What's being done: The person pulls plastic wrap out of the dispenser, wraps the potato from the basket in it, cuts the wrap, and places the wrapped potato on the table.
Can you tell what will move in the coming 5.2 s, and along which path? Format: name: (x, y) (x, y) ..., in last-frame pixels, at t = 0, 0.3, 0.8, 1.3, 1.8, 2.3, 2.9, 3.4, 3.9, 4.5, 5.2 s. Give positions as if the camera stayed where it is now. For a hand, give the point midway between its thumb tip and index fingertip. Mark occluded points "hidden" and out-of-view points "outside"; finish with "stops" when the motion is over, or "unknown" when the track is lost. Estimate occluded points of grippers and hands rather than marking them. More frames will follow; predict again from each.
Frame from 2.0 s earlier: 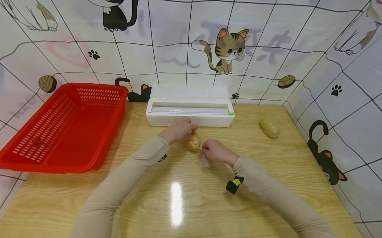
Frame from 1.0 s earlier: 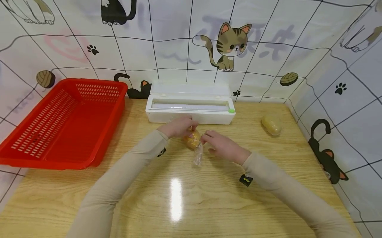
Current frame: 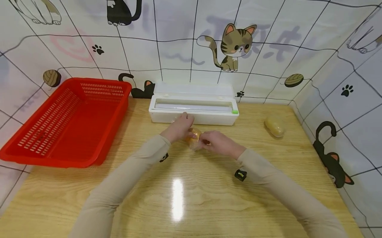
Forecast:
potato in clear plastic wrap: (193, 139) (194, 138) (194, 138) (195, 137) (195, 138) (196, 135) (195, 134) (193, 133) (197, 137) (197, 138) (202, 140)
left hand: (196, 132) (196, 133) (197, 131) (195, 134) (195, 133) (195, 131) (195, 131) (188, 124) (187, 134) (189, 144) (200, 144)
right hand: (202, 146) (202, 145) (202, 138) (204, 136) (201, 133) (202, 130) (200, 131) (196, 132) (199, 135) (200, 131) (201, 129)

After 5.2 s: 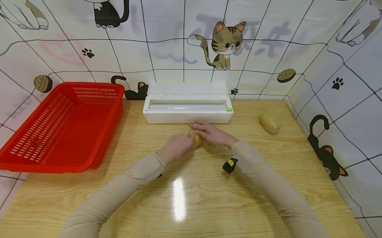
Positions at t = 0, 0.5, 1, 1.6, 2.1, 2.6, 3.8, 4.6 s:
left hand: (194, 143) (200, 144) (202, 141) (207, 138) (205, 137) (200, 133) (198, 139) (195, 142)
right hand: (195, 128) (199, 129) (200, 132) (203, 133) (207, 134) (206, 132) (203, 132) (198, 136)

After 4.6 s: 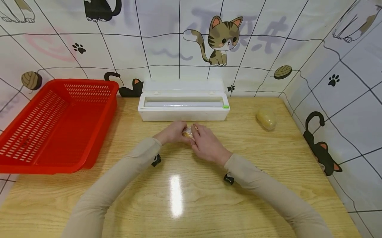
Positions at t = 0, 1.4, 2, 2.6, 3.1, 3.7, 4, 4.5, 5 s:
right hand: (194, 134) (196, 136) (193, 140) (196, 140) (195, 141) (194, 143) (194, 144) (195, 140) (191, 137)

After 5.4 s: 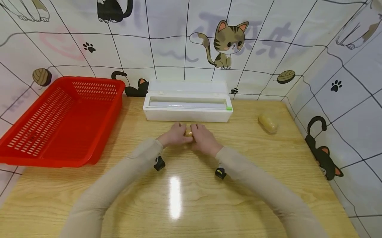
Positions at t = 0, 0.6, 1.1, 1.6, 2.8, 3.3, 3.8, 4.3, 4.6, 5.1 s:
left hand: (192, 137) (191, 136) (192, 138) (191, 135) (189, 133) (189, 133) (186, 131) (186, 134) (186, 134) (188, 130)

